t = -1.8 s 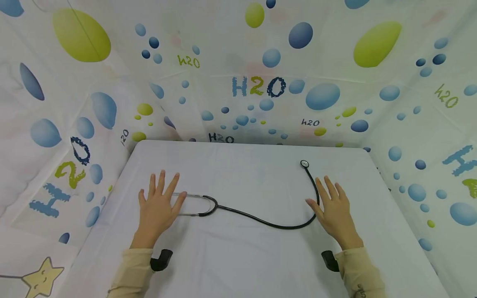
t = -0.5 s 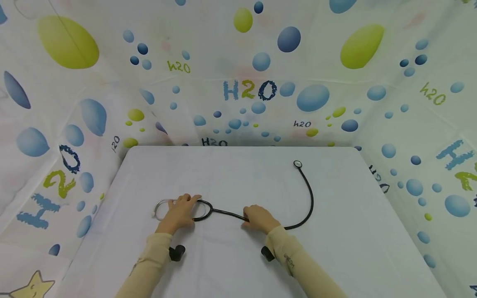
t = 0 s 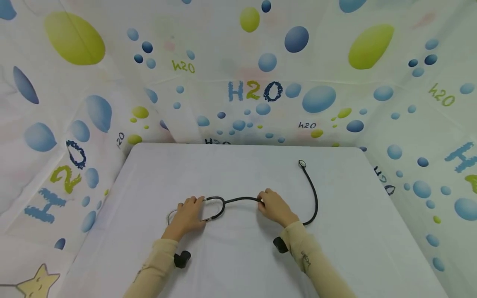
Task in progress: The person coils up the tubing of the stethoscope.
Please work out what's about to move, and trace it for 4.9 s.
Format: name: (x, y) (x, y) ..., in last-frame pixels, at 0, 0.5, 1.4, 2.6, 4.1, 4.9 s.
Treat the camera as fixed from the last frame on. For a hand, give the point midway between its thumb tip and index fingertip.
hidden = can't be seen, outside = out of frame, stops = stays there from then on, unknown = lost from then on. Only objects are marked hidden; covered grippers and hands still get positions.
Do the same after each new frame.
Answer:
black and silver stethoscope: (250, 198) (263, 178) (258, 170) (245, 186) (252, 169) (248, 182)
left hand: (198, 209) (209, 209) (219, 202) (224, 194) (216, 183) (210, 189)
right hand: (252, 203) (269, 181) (266, 185) (236, 208) (249, 190) (247, 189)

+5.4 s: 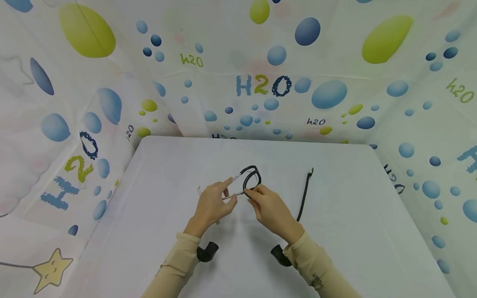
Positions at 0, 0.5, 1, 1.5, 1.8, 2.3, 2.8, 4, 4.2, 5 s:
black and silver stethoscope: (250, 177) (251, 176) (251, 177) (258, 190) (258, 189) (256, 194) (255, 192) (250, 178) (250, 175) (264, 184)
left hand: (229, 186) (233, 188) (227, 191) (231, 196) (235, 201) (239, 207) (238, 206) (231, 191) stops
right hand: (241, 196) (238, 197) (245, 199) (252, 210) (244, 210) (245, 208) (242, 209) (240, 198) (248, 192) (261, 208)

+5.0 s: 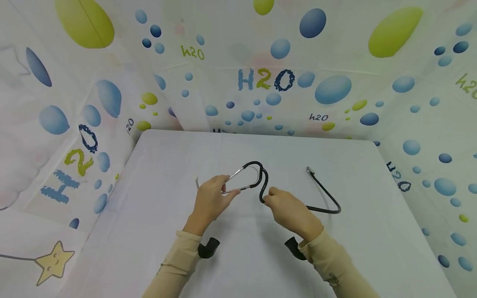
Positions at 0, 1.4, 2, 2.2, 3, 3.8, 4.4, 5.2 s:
black and silver stethoscope: (265, 181) (258, 185) (259, 182) (258, 184) (254, 190) (255, 183) (251, 196) (257, 197)
left hand: (229, 185) (237, 199) (237, 196) (237, 197) (236, 203) (233, 197) (236, 197) (243, 201)
right hand: (262, 204) (244, 202) (242, 200) (243, 201) (240, 204) (236, 195) (244, 188) (247, 188)

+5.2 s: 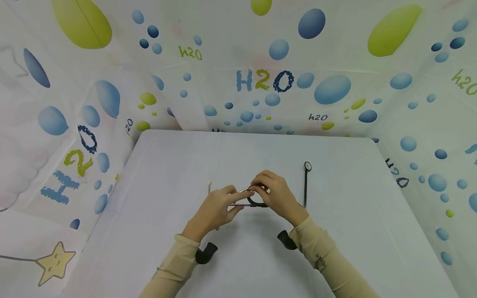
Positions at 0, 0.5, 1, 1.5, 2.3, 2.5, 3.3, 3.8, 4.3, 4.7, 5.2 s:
black and silver stethoscope: (256, 197) (258, 193) (256, 186) (250, 173) (243, 172) (234, 168) (241, 173) (248, 183) (264, 198) (266, 191) (244, 171)
left hand: (242, 201) (241, 202) (239, 197) (234, 187) (229, 180) (222, 177) (230, 182) (237, 193) (249, 209) (249, 203) (232, 184)
right hand: (246, 188) (255, 178) (265, 173) (259, 178) (246, 196) (250, 198) (241, 212) (246, 190) (256, 179) (261, 179) (249, 197)

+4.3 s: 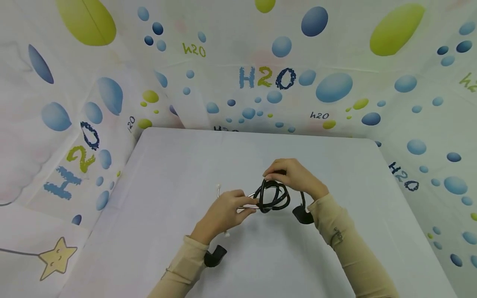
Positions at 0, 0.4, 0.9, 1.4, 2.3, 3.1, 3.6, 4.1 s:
black and silver stethoscope: (267, 196) (268, 190) (247, 169) (250, 183) (252, 183) (257, 191) (259, 194) (254, 192)
left hand: (252, 207) (251, 201) (234, 182) (235, 193) (238, 194) (238, 195) (241, 199) (236, 197)
right hand: (259, 178) (264, 178) (251, 195) (256, 192) (260, 185) (262, 182) stops

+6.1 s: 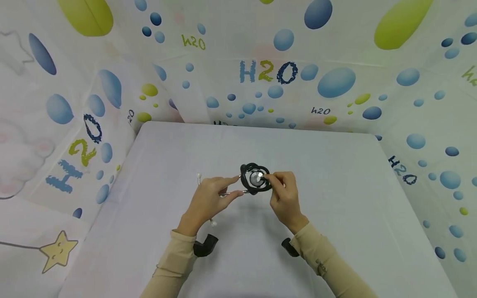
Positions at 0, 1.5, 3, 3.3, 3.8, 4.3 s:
black and silver stethoscope: (253, 180) (252, 189) (255, 189) (255, 185) (259, 188) (262, 184)
left hand: (235, 188) (239, 193) (240, 192) (240, 191) (243, 192) (246, 190)
right hand: (265, 177) (255, 183) (252, 185) (257, 182) (258, 183) (263, 178)

